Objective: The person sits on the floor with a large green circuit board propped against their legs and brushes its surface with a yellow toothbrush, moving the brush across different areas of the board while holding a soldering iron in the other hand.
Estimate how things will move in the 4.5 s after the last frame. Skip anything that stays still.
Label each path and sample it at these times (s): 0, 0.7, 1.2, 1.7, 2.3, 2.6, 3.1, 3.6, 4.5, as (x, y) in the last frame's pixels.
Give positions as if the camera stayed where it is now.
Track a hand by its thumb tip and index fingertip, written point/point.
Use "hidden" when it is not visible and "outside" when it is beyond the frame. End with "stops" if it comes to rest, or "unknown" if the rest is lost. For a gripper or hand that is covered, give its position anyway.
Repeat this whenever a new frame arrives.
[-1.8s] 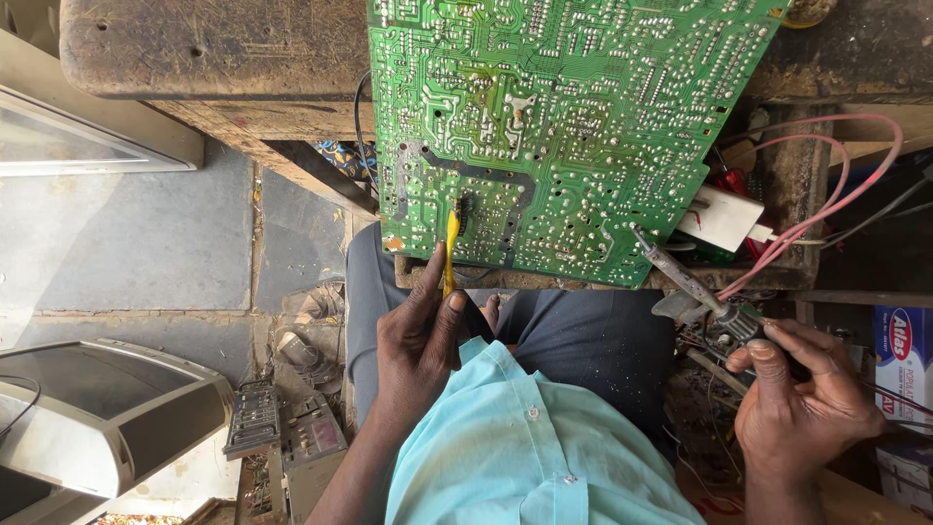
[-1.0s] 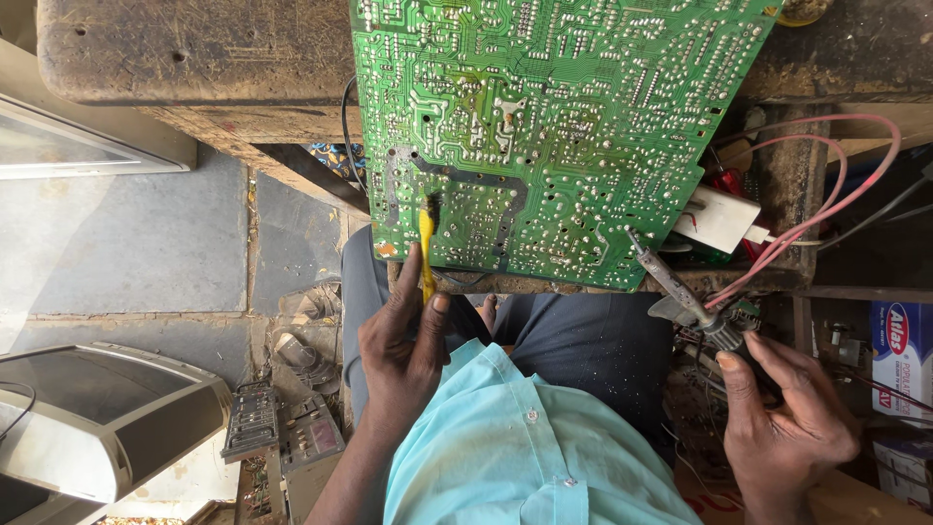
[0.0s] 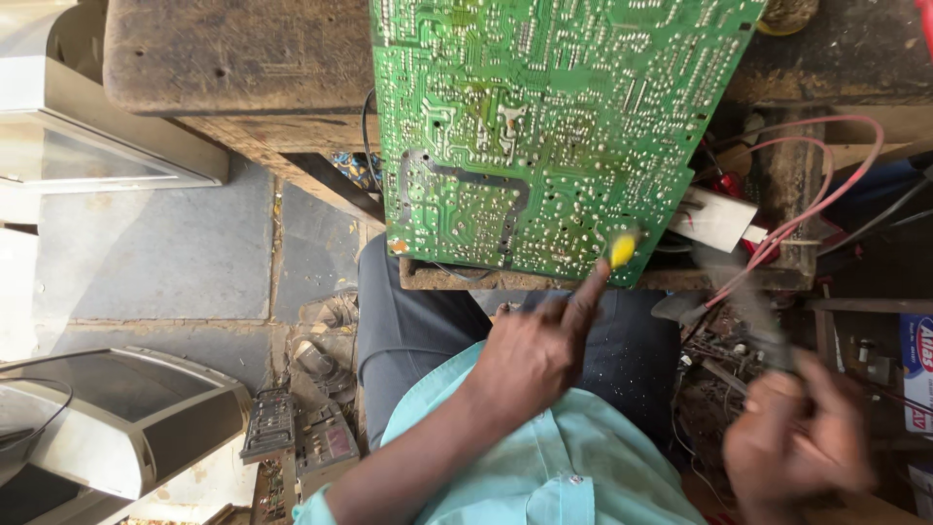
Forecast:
yellow toothbrush: (609, 265) (564, 291) (507, 269) (508, 270) (556, 269) (586, 252) (600, 243) (603, 246) (535, 268)
soldering iron: (761, 328) (730, 323) (713, 316) (710, 316) (720, 308) (715, 306) (707, 306) (709, 310) (720, 316)
left hand: (576, 330)/(589, 260) (549, 339)/(561, 285) (507, 316)/(500, 259) (508, 317)/(501, 260) (553, 322)/(549, 259) (579, 305)/(578, 245) (585, 301)/(591, 240) (575, 313)/(593, 244) (526, 321)/(524, 261)
right hand: (796, 371)/(800, 353) (765, 354)/(768, 338) (740, 350)/(754, 336) (733, 351)/(751, 334) (743, 330)/(765, 318) (737, 332)/(759, 320) (726, 332)/(744, 319) (747, 338)/(761, 325) (750, 347)/(763, 333)

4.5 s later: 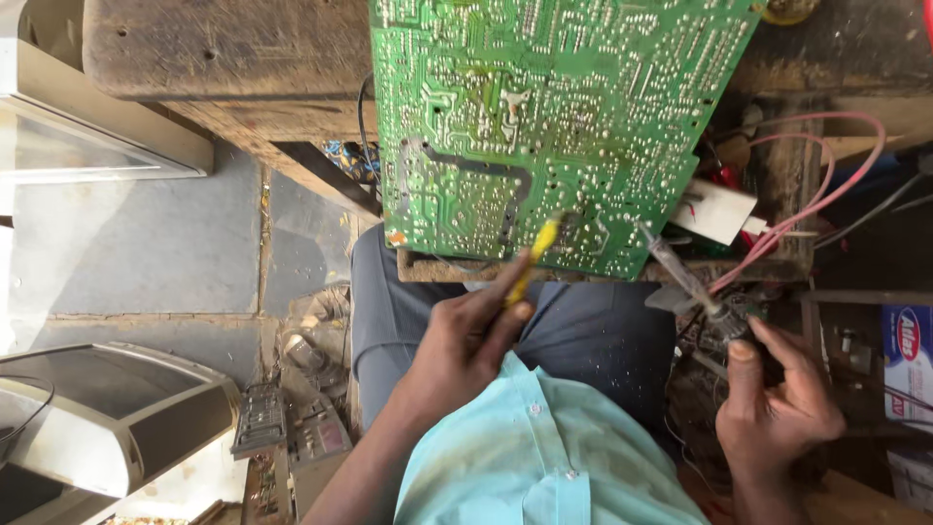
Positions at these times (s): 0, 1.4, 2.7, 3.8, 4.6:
yellow toothbrush: (532, 261) (511, 258) (565, 256) (594, 223) (499, 254)
soldering iron: (714, 308) (703, 309) (688, 308) (836, 320) (697, 307)
left hand: (523, 314)/(521, 253) (512, 309)/(503, 247) (562, 309)/(560, 247) (571, 296)/(583, 228) (501, 307)/(488, 246)
right hand: (744, 338)/(756, 324) (717, 334)/(737, 324) (698, 331)/(717, 310) (834, 362)/(843, 350) (719, 335)/(732, 326)

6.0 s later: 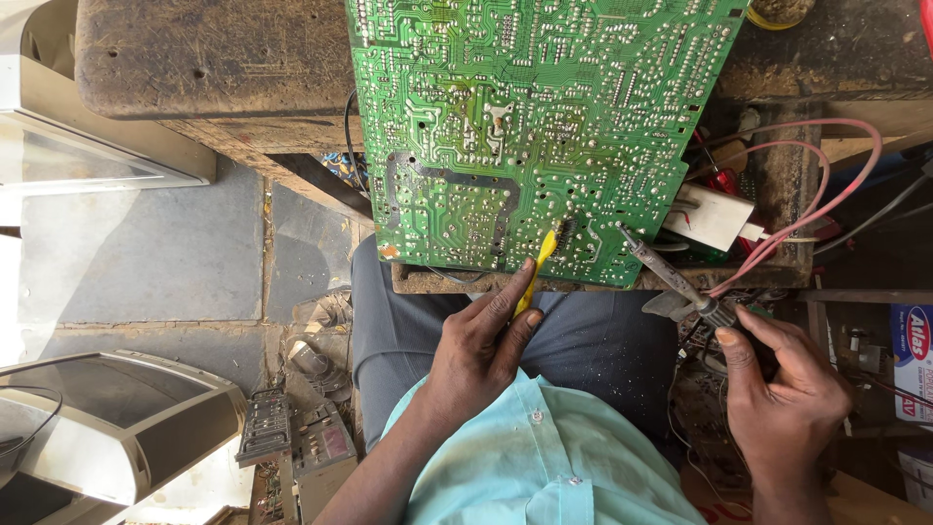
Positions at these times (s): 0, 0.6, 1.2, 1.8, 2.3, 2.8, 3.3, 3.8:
yellow toothbrush: (538, 265) (567, 257) (598, 237) (593, 241) (508, 270) (501, 266) (510, 269) (547, 266)
soldering iron: (704, 303) (711, 295) (698, 300) (801, 307) (702, 313) (701, 313) (704, 311) (725, 293)
left hand: (538, 319)/(528, 257) (565, 309)/(560, 248) (572, 301)/(589, 237) (572, 306)/(581, 249) (509, 322)/(498, 264) (504, 319)/(491, 263) (513, 323)/(502, 265) (548, 321)/(540, 258)
right hand: (724, 330)/(740, 318) (732, 318)/(744, 307) (728, 328)/(737, 318) (814, 352)/(826, 339) (722, 341)/(739, 329) (718, 339)/(734, 325) (722, 336)/(739, 325) (751, 314)/(770, 298)

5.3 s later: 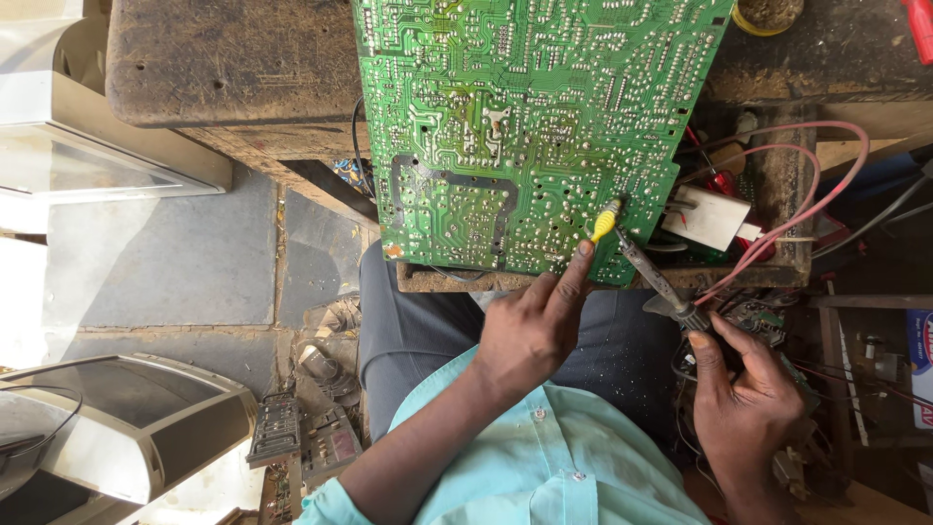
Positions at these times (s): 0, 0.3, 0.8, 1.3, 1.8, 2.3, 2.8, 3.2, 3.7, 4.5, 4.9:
yellow toothbrush: (593, 239) (597, 265) (582, 248) (431, 253) (397, 251) (402, 251) (460, 261) (547, 260) (574, 244) (600, 256) (618, 311)
soldering iron: (685, 311) (794, 318) (779, 319) (711, 318) (704, 320) (705, 317) (701, 313) (699, 314) (692, 313) (736, 318) (795, 334)
left hand: (582, 297)/(584, 244) (579, 324)/(583, 259) (566, 311)/(572, 252) (450, 288)/(419, 242) (426, 285)/(391, 243) (430, 284)/(392, 243) (473, 294)/(442, 249) (552, 308)/(537, 250) (575, 298)/(564, 238) (575, 319)/(589, 254) (589, 354)/(621, 301)
right hand: (699, 339)/(712, 316) (795, 363)/(805, 341) (792, 360)/(805, 344) (733, 349)/(749, 336) (722, 347)/(738, 332) (721, 343)/(739, 328) (717, 340)/(734, 327) (712, 341)/(730, 324) (705, 340)/(723, 321) (759, 356)/(771, 344) (803, 369)/(812, 361)

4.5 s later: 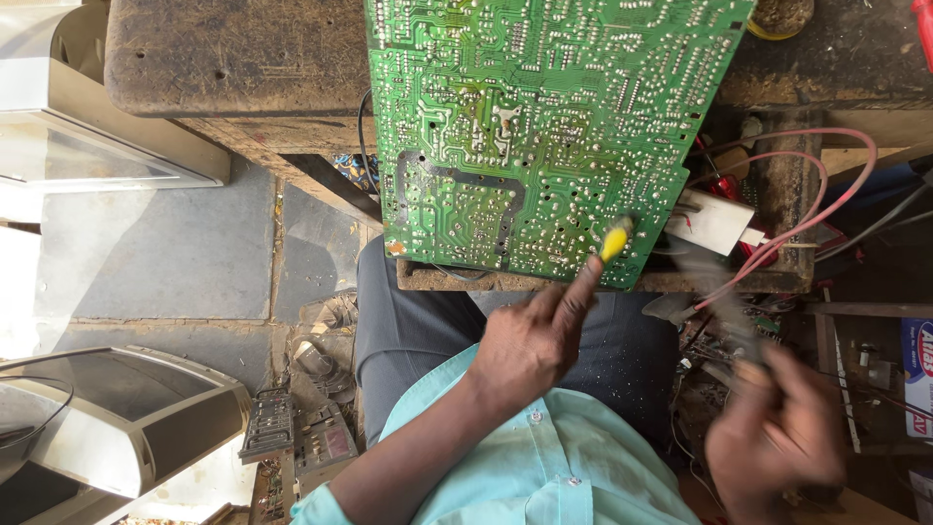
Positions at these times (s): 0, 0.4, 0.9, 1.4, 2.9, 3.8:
yellow toothbrush: (602, 258) (619, 314) (490, 260) (417, 252) (316, 202) (330, 196)
soldering iron: (736, 324) (794, 340) (733, 331) (739, 327) (720, 340) (718, 356)
left hand: (575, 321)/(591, 256) (588, 356)/(622, 304) (498, 305)/(485, 251) (438, 289)/(405, 244) (356, 233)/(323, 201) (366, 229)/(353, 196)
right hand: (758, 362)/(770, 350) (801, 375)/(811, 368) (754, 362)/(773, 350) (756, 356)/(778, 344) (743, 368)/(759, 356) (739, 407)/(763, 380)

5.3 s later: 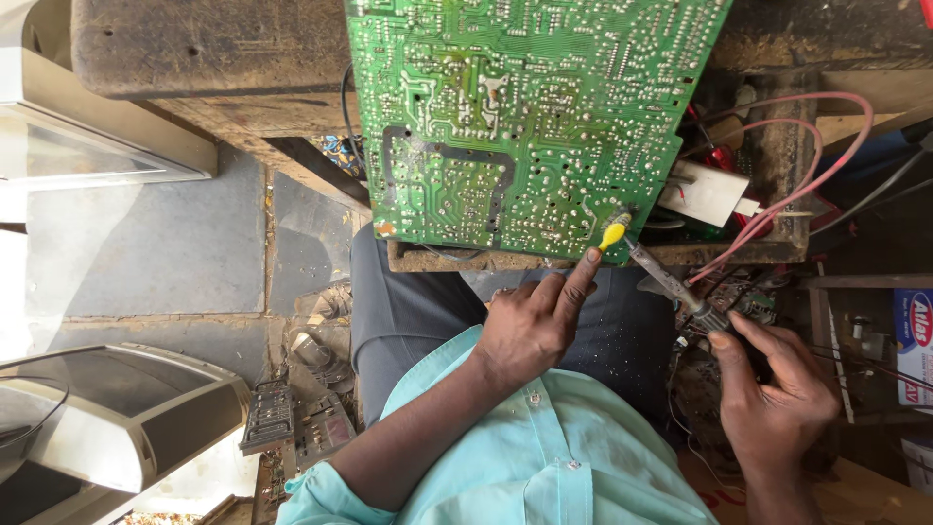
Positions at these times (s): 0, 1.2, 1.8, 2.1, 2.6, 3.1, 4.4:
yellow toothbrush: (601, 248) (449, 241) (353, 220) (320, 203) (345, 200) (348, 203) (356, 209)
soldering iron: (700, 308) (708, 315) (709, 315) (712, 316) (715, 323) (698, 337) (755, 299)
left hand: (577, 303)/(596, 249) (458, 285)/(439, 232) (387, 257)/(351, 219) (364, 234)/(321, 198) (386, 232)/(341, 194) (390, 239)/(342, 198) (392, 237)/(348, 198)
right hand: (727, 336)/(738, 325) (730, 341)/(744, 329) (730, 340)/(745, 328) (731, 341)/(748, 331) (735, 359)/(758, 341) (707, 379)/(733, 362) (783, 323)/(805, 308)

